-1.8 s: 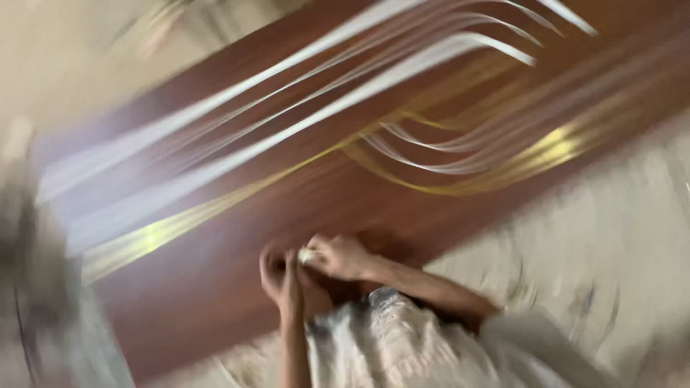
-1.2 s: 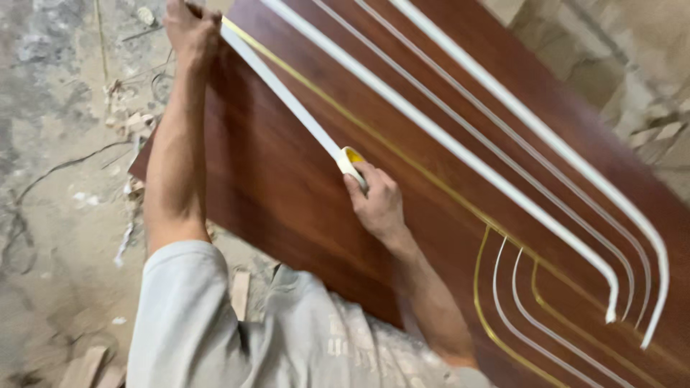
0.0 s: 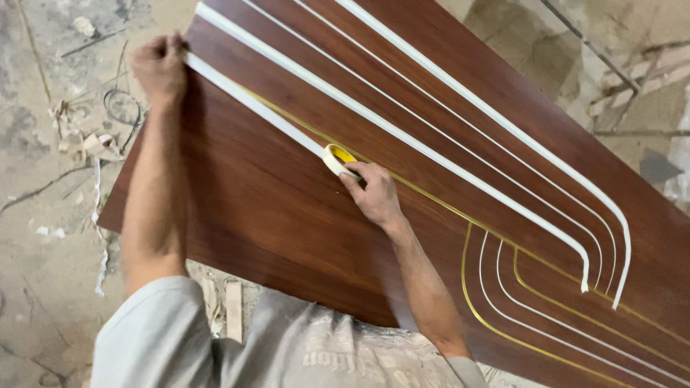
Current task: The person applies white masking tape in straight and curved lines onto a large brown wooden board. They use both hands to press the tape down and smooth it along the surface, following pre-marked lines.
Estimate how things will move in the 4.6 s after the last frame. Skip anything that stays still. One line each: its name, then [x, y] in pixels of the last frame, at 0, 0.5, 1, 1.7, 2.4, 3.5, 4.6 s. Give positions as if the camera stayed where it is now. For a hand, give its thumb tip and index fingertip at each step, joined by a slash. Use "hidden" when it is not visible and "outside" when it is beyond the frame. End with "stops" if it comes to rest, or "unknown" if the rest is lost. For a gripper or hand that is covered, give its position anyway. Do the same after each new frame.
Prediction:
white masking tape roll with yellow core: [342, 162] [465, 224] [509, 249] [569, 289] [600, 299] hidden [643, 333]
left hand: [180, 21]/[183, 26] [160, 29]/[177, 31] unknown
right hand: [342, 176]/[348, 167] [464, 232]/[469, 232] [502, 253]/[514, 258] [562, 289]/[566, 298] [591, 305]/[593, 303] unknown

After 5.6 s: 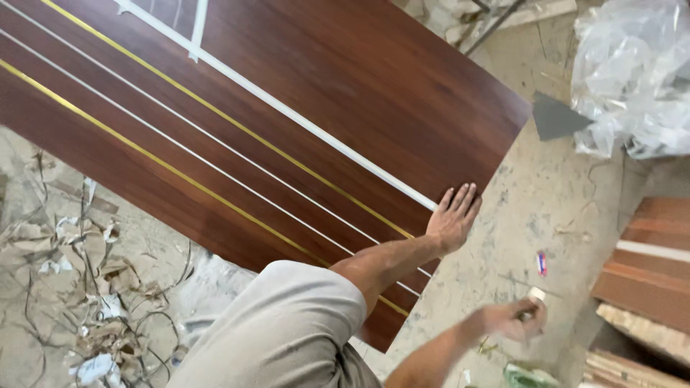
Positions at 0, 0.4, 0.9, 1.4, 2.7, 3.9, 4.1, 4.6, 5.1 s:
white masking tape roll with yellow core: [533, 304] [451, 254] [129, 185] outside outside outside outside outside outside
left hand: [466, 222]/[479, 195] [439, 239]/[443, 216] [120, 187]/[128, 182] outside outside outside outside outside outside
right hand: [512, 279]/[523, 286] [434, 256]/[461, 262] [402, 191]/[441, 191] [202, 74]/[256, 73] outside outside outside outside outside

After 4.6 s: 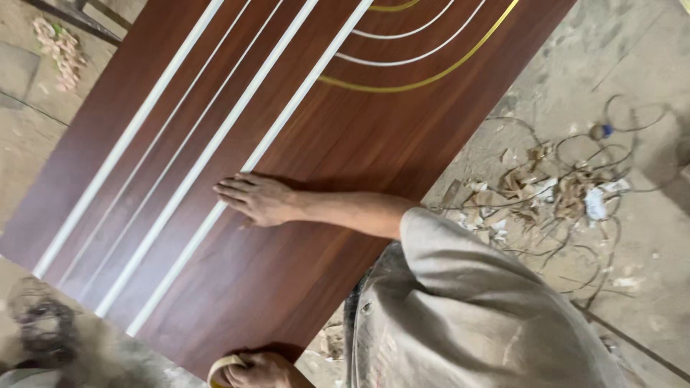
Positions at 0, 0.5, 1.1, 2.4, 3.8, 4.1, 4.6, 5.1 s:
white masking tape roll with yellow core: [227, 373] [296, 308] [361, 151] [396, 133] [380, 112] [366, 104] [393, 115] [432, 120]
left hand: [229, 351]/[226, 358] [310, 295]/[301, 299] [376, 160]/[361, 155] [379, 130]/[372, 134] [317, 78]/[314, 82] [304, 68]/[300, 71] [303, 76]/[254, 68] [304, 76]/[259, 71]
right hand: [238, 226]/[221, 185] [387, 31]/outside [387, 119]/[376, 113] [392, 131]/[383, 119] [370, 113]/[369, 113] [356, 104]/[355, 103] [383, 115]/[384, 109] [420, 124]/[424, 115]

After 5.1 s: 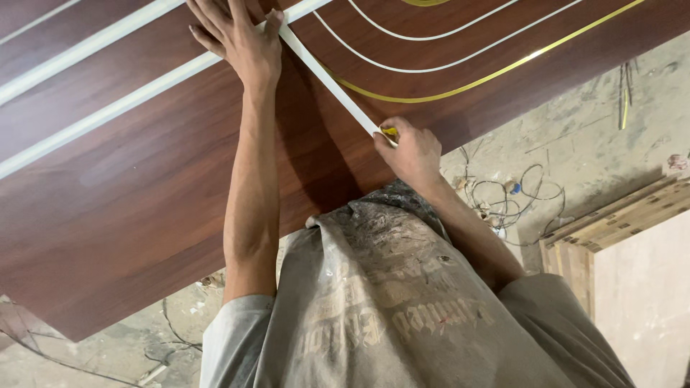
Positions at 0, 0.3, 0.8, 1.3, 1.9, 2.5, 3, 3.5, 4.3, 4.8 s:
white masking tape roll with yellow core: [389, 137] [390, 136] [426, 149] [451, 167] [452, 159] [484, 176] [474, 182] [474, 186] [485, 176] [489, 172]
left hand: [281, 6]/outside [289, 13]/outside [285, 15]/outside [279, 15]/outside [301, 32]/[252, 4] [299, 31]/outside [314, 43]/[253, 9] [314, 42]/[258, 6] [334, 63]/[272, 23] [342, 71]/[281, 31]
right hand: [377, 135]/[385, 127] [378, 135]/[385, 127] [413, 145]/[417, 138] [441, 160]/[448, 166] [440, 157]/[453, 167] [475, 173]/[484, 183] [463, 187]/[471, 191] [465, 189]/[475, 201] [474, 183]/[481, 190] [481, 177]/[487, 185]

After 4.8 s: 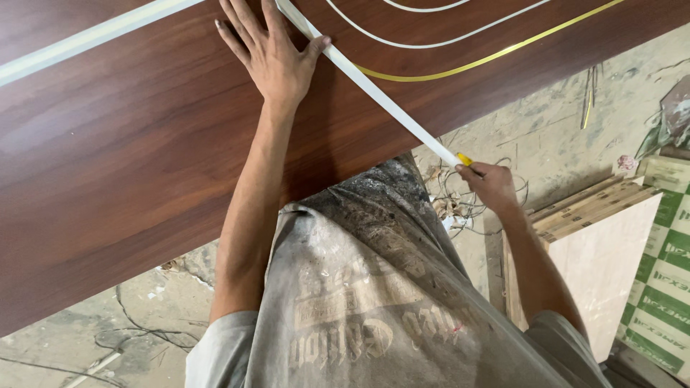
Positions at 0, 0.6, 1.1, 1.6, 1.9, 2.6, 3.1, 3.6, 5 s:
white masking tape roll with yellow core: [467, 165] [478, 159] [504, 155] [508, 148] [467, 160] [425, 171] [424, 203] [409, 176] [423, 156]
left hand: [328, 44]/outside [338, 46]/outside [336, 44]/[278, 5] [306, 40]/[241, 4] [261, 56]/[194, 29] [202, 75]/[135, 64] [155, 74]/[91, 65] [142, 76]/[82, 68] [183, 91]/[132, 65]
right hand: [459, 170]/[464, 178] [470, 162]/[474, 172] [498, 156]/[501, 164] [500, 154]/[508, 157] [463, 165]/[470, 170] [421, 177]/[430, 183] [420, 216]/[434, 222] [402, 186]/[419, 197] [413, 158]/[423, 169]

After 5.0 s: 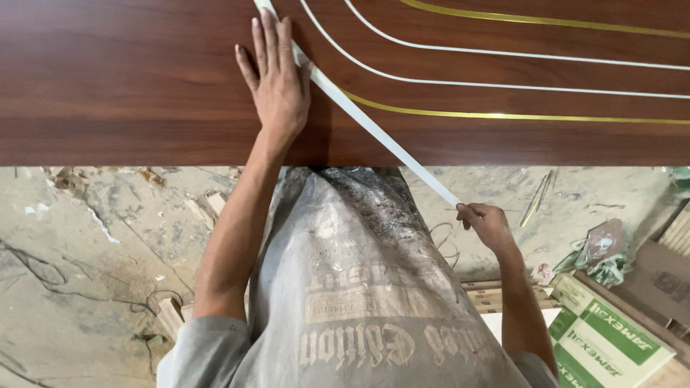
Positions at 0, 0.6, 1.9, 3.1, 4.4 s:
white masking tape roll with yellow core: [467, 209] [495, 212] [533, 204] [537, 186] [557, 208]
left hand: [307, 59]/[282, 16] [299, 70]/[276, 25] [295, 67]/[262, 26] [306, 65]/[271, 24] [297, 61]/[234, 14]
right hand: [459, 207]/[460, 219] [487, 209]/[489, 217] [523, 201]/[527, 208] [527, 184]/[536, 195] [550, 214]/[559, 216]

